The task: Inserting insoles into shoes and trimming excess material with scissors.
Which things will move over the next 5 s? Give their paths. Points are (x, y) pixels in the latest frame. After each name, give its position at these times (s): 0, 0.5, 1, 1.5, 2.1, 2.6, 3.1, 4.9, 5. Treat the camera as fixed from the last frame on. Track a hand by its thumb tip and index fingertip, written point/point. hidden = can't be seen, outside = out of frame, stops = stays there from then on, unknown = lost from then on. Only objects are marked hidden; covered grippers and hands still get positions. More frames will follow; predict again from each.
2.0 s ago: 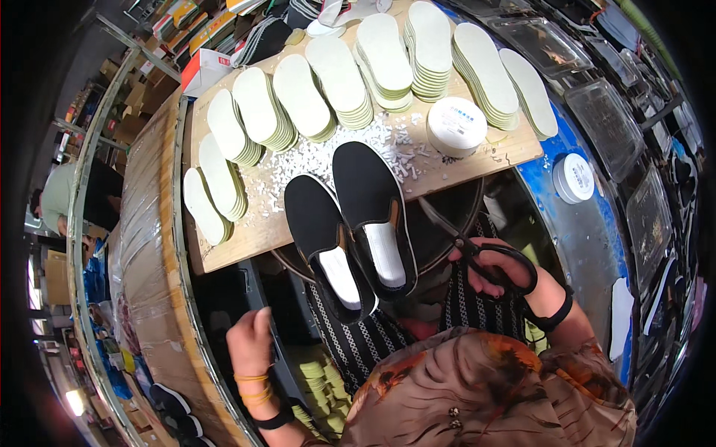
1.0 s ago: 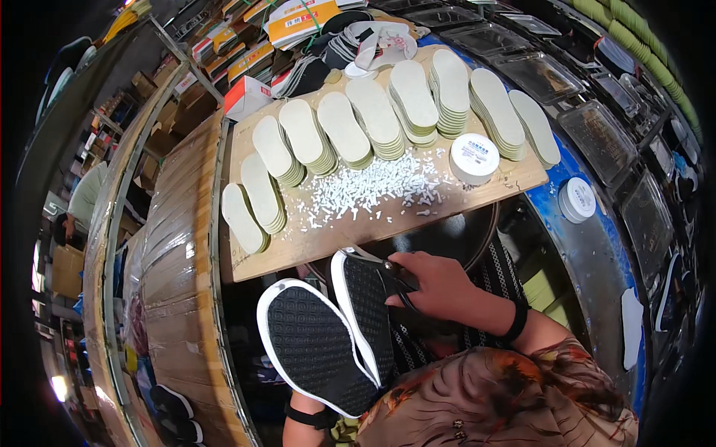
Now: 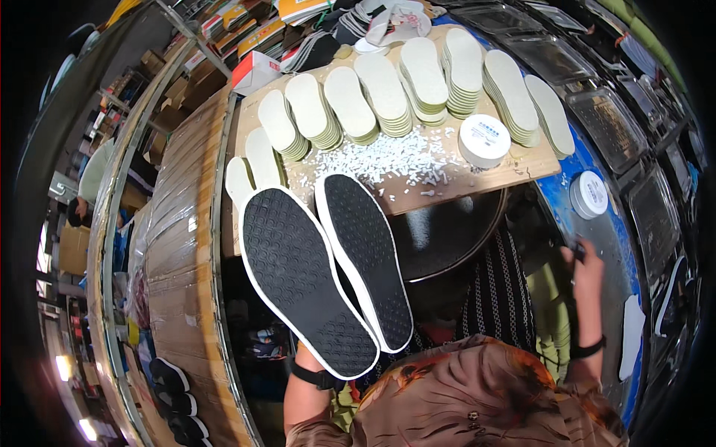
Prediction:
black slip-on shoe: (365, 259) (366, 249) (366, 238) (366, 238) (366, 238) (366, 238) (366, 238) (353, 232) (354, 233)
black slip-on shoe: (304, 279) (356, 252) (419, 235) (419, 235) (419, 235) (419, 235) (419, 235) (424, 226) (420, 225)
black scissors: (578, 248) (593, 270) (605, 290) stops
white and green insole: hidden hidden hidden (526, 85) (516, 60) (291, 286) (355, 322) hidden hidden
white and green insole: (549, 114) (549, 114) (549, 114) (551, 106) (551, 110) (588, 154) (427, 308) hidden hidden
left hand: (344, 294)/(343, 278) (343, 273)/(344, 258) (325, 263)/(331, 255) (483, 106)/(478, 91) (518, 83)/(506, 81) (189, 315)/(209, 300) (369, 385)/(366, 363) (383, 274)/(384, 259) (390, 265)/(389, 258)
right hand: (566, 254)/(576, 243) (566, 255)/(576, 232) (499, 223)/(494, 202) (563, 155)/(555, 137) (566, 158)/(558, 146) (661, 195)/(661, 173) (485, 348)/(468, 327) (475, 279)/(440, 240) (456, 275)/(431, 244)

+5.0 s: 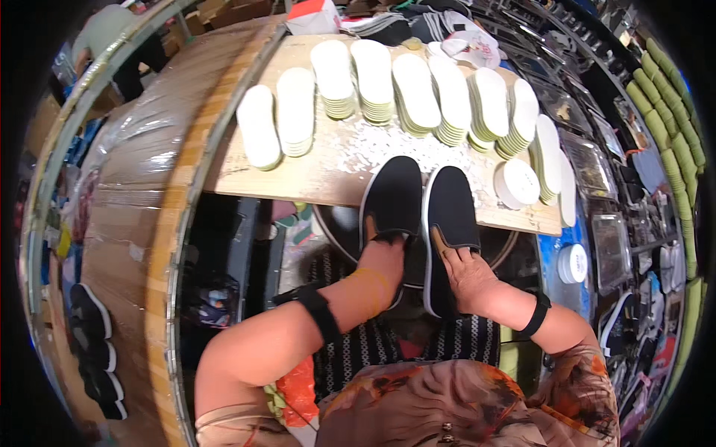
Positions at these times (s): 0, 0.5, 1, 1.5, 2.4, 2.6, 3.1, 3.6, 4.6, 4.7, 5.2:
black slip-on shoe: (390, 218) (387, 214) (165, 113) hidden hidden (164, 78) stops
black slip-on shoe: (450, 235) (448, 231) (193, 83) hidden hidden (197, 48) stops
black scissors: (560, 343) (560, 343) (560, 343) (560, 343) (560, 343) (560, 343) (560, 343) (559, 332) (434, 249) (434, 253) (465, 263)
black slip-on shoe: (613, 355) (613, 355) (613, 355) (613, 355) (622, 292) (626, 290) (376, 201) (368, 182) (341, 279) (351, 277) (370, 262)
black slip-on shoe: hidden hidden hidden (640, 299) (651, 315) (663, 298) (461, 223) (410, 229) (294, 303) (310, 302) (368, 281)
left hand: (395, 262)/(393, 256) (413, 241)/(405, 243) (156, 92)/(152, 96) (366, 197)/(371, 188) (434, 285)/(423, 274) (438, 278)/(433, 268) (353, 231)/(343, 220) (382, 231)/(364, 222) (277, 323)/(281, 308) (288, 324)/(293, 309) (335, 297)/(348, 285)
right hand: (455, 291)/(441, 256) (503, 265)/(506, 234) (487, 264)/(488, 245) (503, 287)/(504, 269) (618, 309)/(616, 314) (636, 309)/(630, 319) (393, 311)/(398, 300) (553, 346)/(559, 343) (412, 274)/(424, 235) (413, 273)/(423, 239) (436, 286)/(446, 253)

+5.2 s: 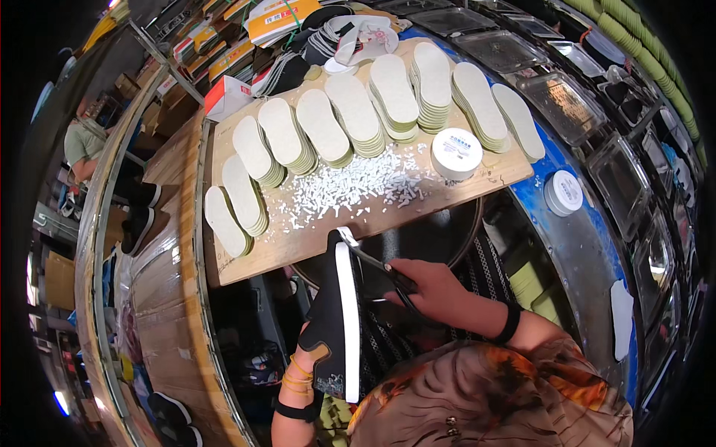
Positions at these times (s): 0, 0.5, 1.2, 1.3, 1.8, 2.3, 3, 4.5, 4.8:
black scissors: (394, 277) (585, 257) (586, 275) stops
black slip-on shoe: (350, 289) (357, 270) (358, 239) (349, 239) (342, 237) (350, 231) (346, 230) (343, 248) (343, 248)
black slip-on shoe: (338, 315) (301, 297) (319, 279) (315, 279) (316, 277) (303, 275) (307, 271) (399, 251) (399, 251)
left hand: (328, 333)/(335, 320) (331, 292)/(345, 279) (340, 300)/(358, 283) (336, 297)/(353, 279) (336, 288)/(352, 269) (328, 288)/(346, 271) (324, 280)/(344, 261) (339, 154)/(336, 142) (339, 158)/(333, 145)
right hand: (389, 300)/(391, 266) (581, 260)/(588, 248) (393, 333)/(380, 321) (386, 334)/(370, 321) (390, 321)/(372, 308) (383, 325)/(354, 312) (387, 329)/(366, 310) (370, 143)/(370, 142) (376, 141)/(373, 137)

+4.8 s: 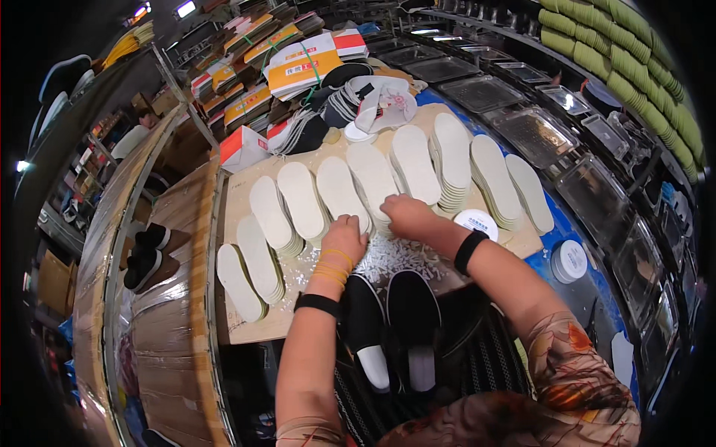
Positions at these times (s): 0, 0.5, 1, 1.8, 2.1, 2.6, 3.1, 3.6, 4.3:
black slip-on shoe: (365, 332) (365, 332) (365, 332) (365, 332) (365, 332) (365, 332) (365, 332) (365, 332) (368, 314)
white and green insole: hidden (420, 163) (415, 154) (387, 153) (308, 271) (317, 418) (366, 358) (365, 357) (369, 337)
white and green insole: (452, 151) (452, 151) (453, 154) (457, 149) (481, 131) (500, 354) (421, 380) (429, 365) hidden
left hand: (361, 236)/(355, 221) (198, 229)/(197, 219) (441, 209)/(425, 179) (352, 188)/(356, 180) (241, 315)/(257, 303) (257, 435)/(278, 428) (378, 401)/(381, 380) (365, 394)/(372, 375) (402, 346)/(389, 333)
right hand: (397, 221)/(395, 216) (471, 196)/(469, 182) (451, 196)/(456, 186) (469, 191)/(465, 188) (513, 159)/(498, 142) (577, 335)/(569, 326) (434, 415)/(407, 411) (446, 387)/(431, 378) (433, 379)/(431, 372)

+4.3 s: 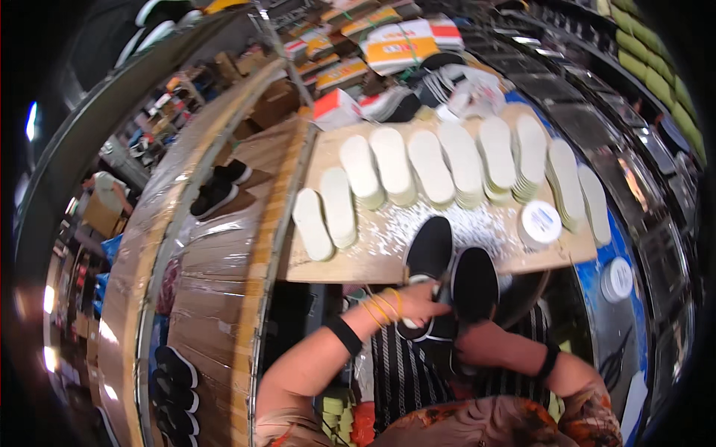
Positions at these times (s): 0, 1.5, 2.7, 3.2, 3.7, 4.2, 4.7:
black slip-on shoe: (426, 272) (205, 258) hidden hidden (207, 220) stops
black slip-on shoe: (473, 302) (210, 232) hidden hidden (219, 195) stops
black slip-on shoe: hidden hidden hidden hidden (676, 328) (422, 294) (421, 277)
left hand: (448, 314)/(438, 301) (189, 248)/(188, 250) (480, 342)/(475, 325) (489, 331)/(476, 324) (512, 347)/(509, 327) (396, 314)/(384, 301) (440, 309)/(413, 309)
right hand: (466, 357)/(466, 350) (480, 331)/(486, 329) (645, 372)/(651, 365) unknown

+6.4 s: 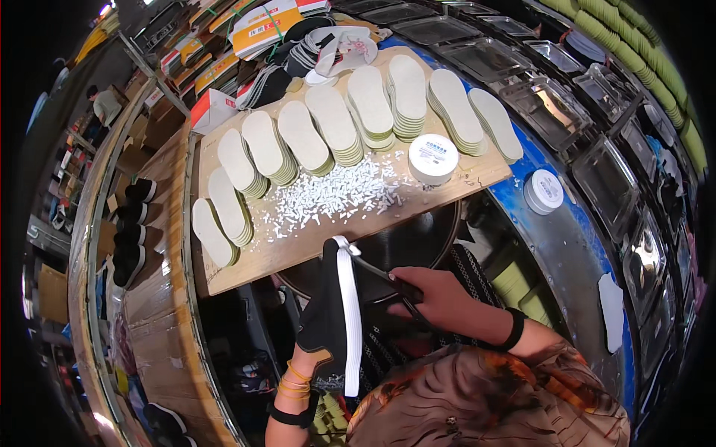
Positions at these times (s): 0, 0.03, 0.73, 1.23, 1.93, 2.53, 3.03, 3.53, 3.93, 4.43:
black scissors: (399, 287) (402, 285) (579, 281) stops
black slip-on shoe: hidden hidden (350, 279) (335, 255) (334, 260) stops
black slip-on shoe: (333, 315) (336, 314) (296, 295) (385, 249) (381, 245) (381, 245) (381, 245) (381, 245) (383, 245) (383, 235)
white and green insole: hidden hidden hidden (307, 127) (302, 123) (281, 124) (276, 339) (333, 303) (338, 284) (337, 279)
white and green insole: hidden hidden hidden (335, 112) (331, 111) (325, 84) (452, 278) (381, 304) (388, 271) (384, 255)
left hand: (336, 335)/(333, 315) (338, 334)/(334, 312) (326, 311)/(336, 301) (364, 280)/(353, 273) (336, 161)/(322, 144) (278, 145)/(274, 146) (210, 358)/(224, 368) (340, 336)/(341, 315) (344, 314)/(341, 300) (344, 310)/(345, 281)
right hand: (393, 307)/(394, 273) (393, 306)/(396, 270) (580, 284)/(589, 274) (406, 284)/(403, 247) (354, 147)/(353, 143) (373, 102)/(367, 96) (546, 242)/(537, 239) (395, 353)/(374, 345) (404, 296)/(396, 290) (403, 292)/(401, 289)

